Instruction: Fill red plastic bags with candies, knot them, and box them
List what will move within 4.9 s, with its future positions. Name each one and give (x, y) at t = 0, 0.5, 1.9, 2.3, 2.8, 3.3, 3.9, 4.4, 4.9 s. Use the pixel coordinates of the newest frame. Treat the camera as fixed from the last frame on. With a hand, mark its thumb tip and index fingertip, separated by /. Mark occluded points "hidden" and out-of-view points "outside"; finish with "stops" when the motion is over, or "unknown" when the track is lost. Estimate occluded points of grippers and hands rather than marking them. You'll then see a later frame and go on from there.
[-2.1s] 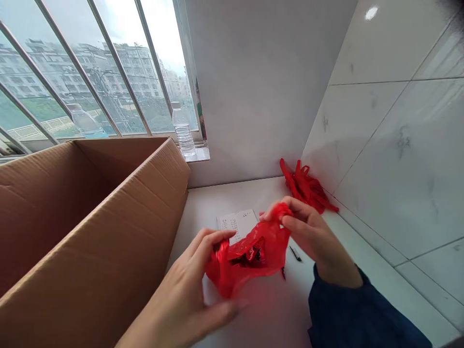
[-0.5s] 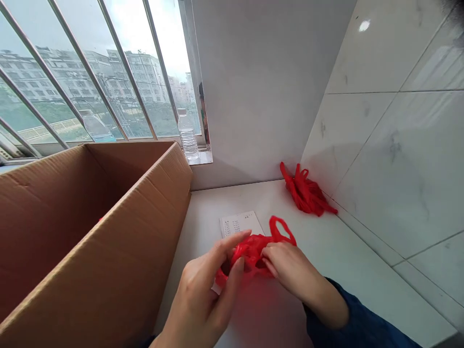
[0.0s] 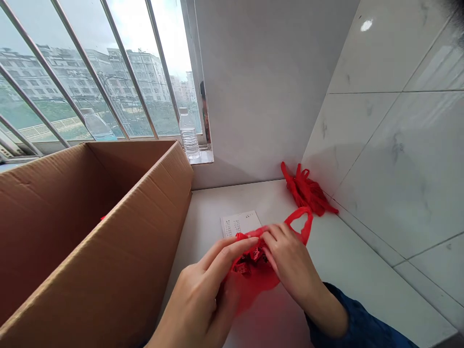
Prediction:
small red candy packet: hidden hidden (272, 236) (273, 239) (265, 249) hidden hidden hidden hidden
left hand: (232, 274)/(259, 243) (235, 273)/(263, 240) (218, 256)/(243, 228) (218, 254)/(242, 226) (224, 250)/(239, 222) (225, 229)/(222, 202) (239, 227)/(224, 205) (242, 239)/(242, 246) (248, 233)/(249, 230)
right hand: (270, 245)/(260, 241) (269, 250)/(257, 244) (279, 238)/(282, 244) (279, 244)/(282, 248) (275, 254)/(276, 249) (312, 249)/(315, 252) (235, 230)/(232, 216) (247, 240)/(247, 239) (252, 231)/(249, 236)

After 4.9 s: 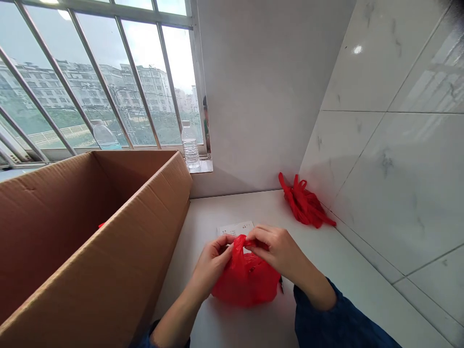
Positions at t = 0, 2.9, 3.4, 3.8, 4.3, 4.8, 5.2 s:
red plastic bag of candies: (245, 278) outside outside outside outside outside hidden
red plastic bag of candies: hidden (288, 205) (300, 200) (293, 199) (246, 267) (246, 262) (238, 247)
right hand: (247, 243)/(244, 248) (289, 246)/(292, 257) (291, 199)/(295, 198) (300, 190)/(296, 189) (266, 238)/(255, 238) (258, 246)/(257, 249) (249, 244)/(251, 245)

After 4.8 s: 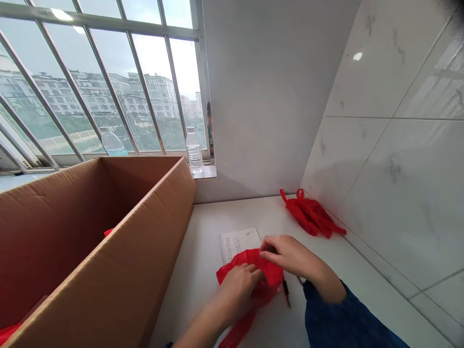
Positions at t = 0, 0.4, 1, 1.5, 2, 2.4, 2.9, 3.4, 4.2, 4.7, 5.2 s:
red plastic bag of candies: (252, 273) (244, 256) (242, 261) (241, 261) (243, 247) (248, 257) (251, 262) (249, 257) (237, 258) (248, 262) (243, 267)
left hand: (262, 297)/(264, 291) (237, 246)/(239, 252) (242, 248)/(240, 238) (237, 249)/(237, 253) (217, 235)/(217, 243) (236, 248)/(242, 245) (238, 252)/(241, 257) (233, 257)/(244, 239) (222, 245)/(225, 235) (223, 254)/(232, 245) (220, 258)/(226, 241)
right hand: (263, 255)/(263, 258) (255, 253)/(257, 254) (254, 243)/(253, 248) (251, 242)/(252, 247) (277, 242)/(279, 246) (267, 257)/(273, 259) (256, 254)/(256, 255) (258, 247)/(254, 239) (255, 261)/(248, 266) (265, 278)/(253, 261) unknown

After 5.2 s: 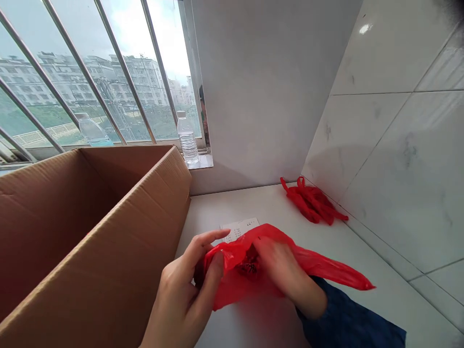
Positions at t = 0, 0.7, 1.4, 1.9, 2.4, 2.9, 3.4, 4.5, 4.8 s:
red plastic bag of candies: (246, 269) (247, 264) (253, 256) (258, 256) (254, 261) (261, 264) (262, 268) (261, 283) (259, 279)
left hand: (219, 258)/(225, 237) (225, 260)/(232, 243) (216, 253)/(216, 236) (222, 253)/(223, 248) (251, 267)/(262, 247) (259, 252)/(254, 245) (258, 252)/(255, 259) (260, 267)/(257, 243) (256, 261)/(257, 247)

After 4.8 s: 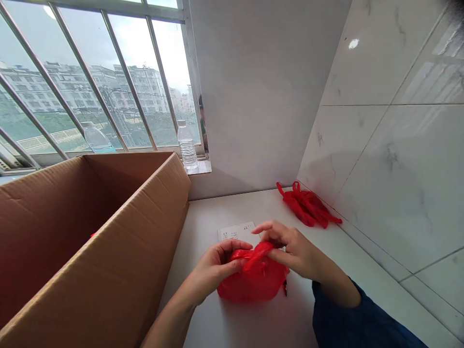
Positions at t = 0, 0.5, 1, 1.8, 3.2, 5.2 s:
red plastic bag of candies: (252, 277) (253, 280) (252, 282) (251, 279) (244, 272) outside
left hand: (250, 261)/(251, 249) (250, 276)/(248, 263) (243, 277)/(247, 260) (239, 265)/(239, 248) (204, 232)/(204, 220) unknown
right hand: (264, 249)/(255, 241) (260, 239)/(266, 248) (254, 244)/(251, 253) (257, 254)/(263, 252) (298, 242)/(304, 248) outside

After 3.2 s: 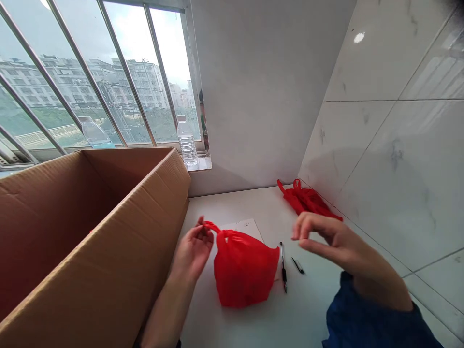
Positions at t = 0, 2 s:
red plastic bag of candies: (244, 269) outside
right hand: (299, 241)/(305, 246) outside

